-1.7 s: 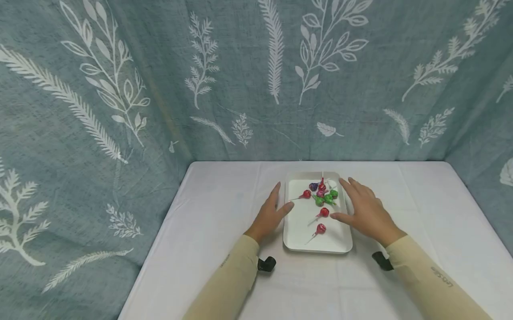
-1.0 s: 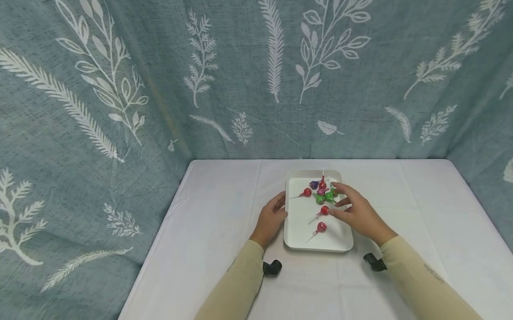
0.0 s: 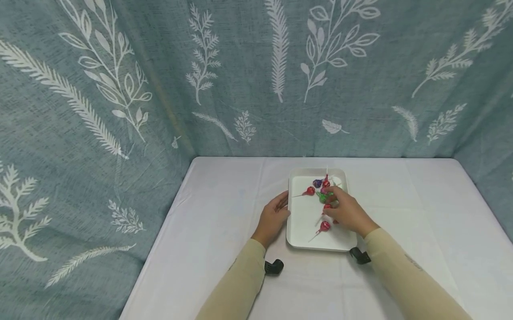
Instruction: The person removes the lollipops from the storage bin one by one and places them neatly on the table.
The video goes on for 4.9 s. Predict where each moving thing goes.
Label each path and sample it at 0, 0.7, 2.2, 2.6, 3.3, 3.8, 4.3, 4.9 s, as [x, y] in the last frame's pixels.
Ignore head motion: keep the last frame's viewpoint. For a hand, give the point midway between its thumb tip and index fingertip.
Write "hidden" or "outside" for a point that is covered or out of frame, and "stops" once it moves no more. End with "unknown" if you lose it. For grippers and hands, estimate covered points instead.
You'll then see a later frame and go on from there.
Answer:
red lollipop: [325, 210] [320, 213] [338, 194] [349, 192] [364, 190] [369, 186] stops
right hand: [311, 199] [309, 211] [326, 190] [337, 187] [351, 187] [356, 183] stops

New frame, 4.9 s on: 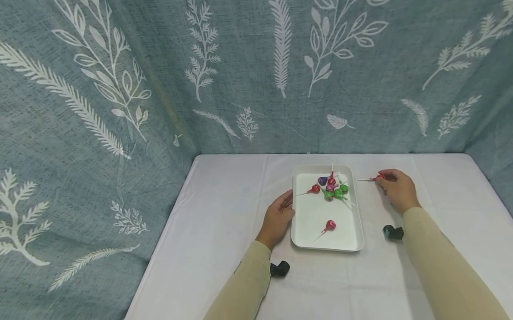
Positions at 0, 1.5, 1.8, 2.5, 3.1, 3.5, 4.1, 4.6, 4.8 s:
right hand: [364, 175] [369, 174] [369, 173] [350, 167] [332, 168] [321, 170] [309, 174] [305, 180] [305, 182]

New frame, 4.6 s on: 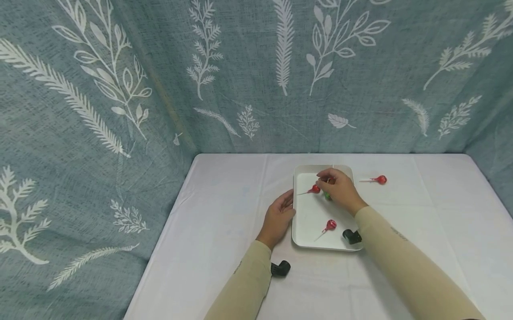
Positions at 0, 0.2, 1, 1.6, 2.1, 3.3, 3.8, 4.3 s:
red lollipop: [313, 189] [313, 189] [312, 192] [312, 193] [312, 189] [322, 182] [330, 177] [336, 174]
right hand: [306, 179] [306, 181] [301, 189] [299, 191] [300, 187] [309, 182] [315, 177] [321, 173]

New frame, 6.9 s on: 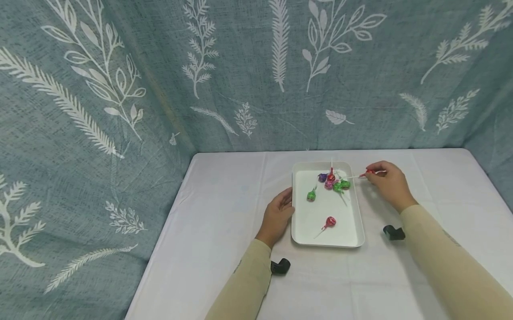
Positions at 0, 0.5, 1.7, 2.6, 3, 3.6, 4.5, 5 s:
red lollipop: [368, 172] [373, 173] [379, 182] stops
right hand: [353, 171] [358, 171] [369, 177] [369, 179] [372, 178] [372, 175] [357, 172] [348, 171]

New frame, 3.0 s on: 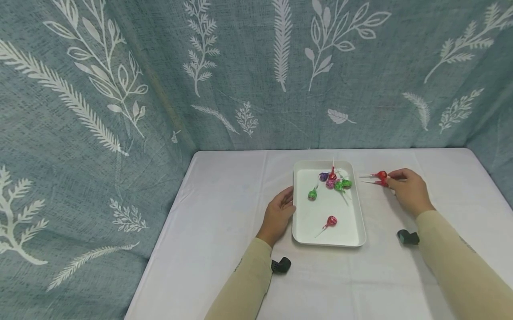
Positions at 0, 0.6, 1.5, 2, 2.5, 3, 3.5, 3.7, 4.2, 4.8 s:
right hand: [374, 176] [374, 173] [359, 169] [350, 168] [337, 168] [327, 172] [320, 172] [315, 174] [306, 182] [298, 190]

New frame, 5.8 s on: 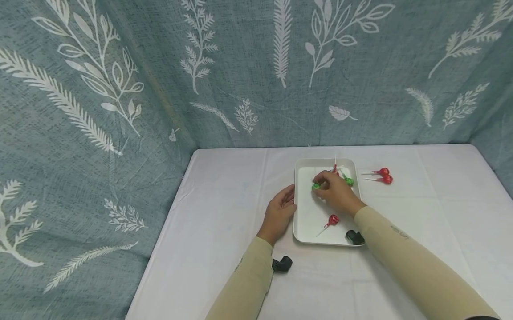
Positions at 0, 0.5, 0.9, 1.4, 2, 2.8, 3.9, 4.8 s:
green lollipop: [316, 186] [317, 184] [319, 181] [320, 180] [324, 177] [333, 173] [349, 173] [363, 175]
right hand: [303, 186] [304, 183] [307, 181] [308, 181] [313, 177] [320, 173] [336, 173] [349, 174]

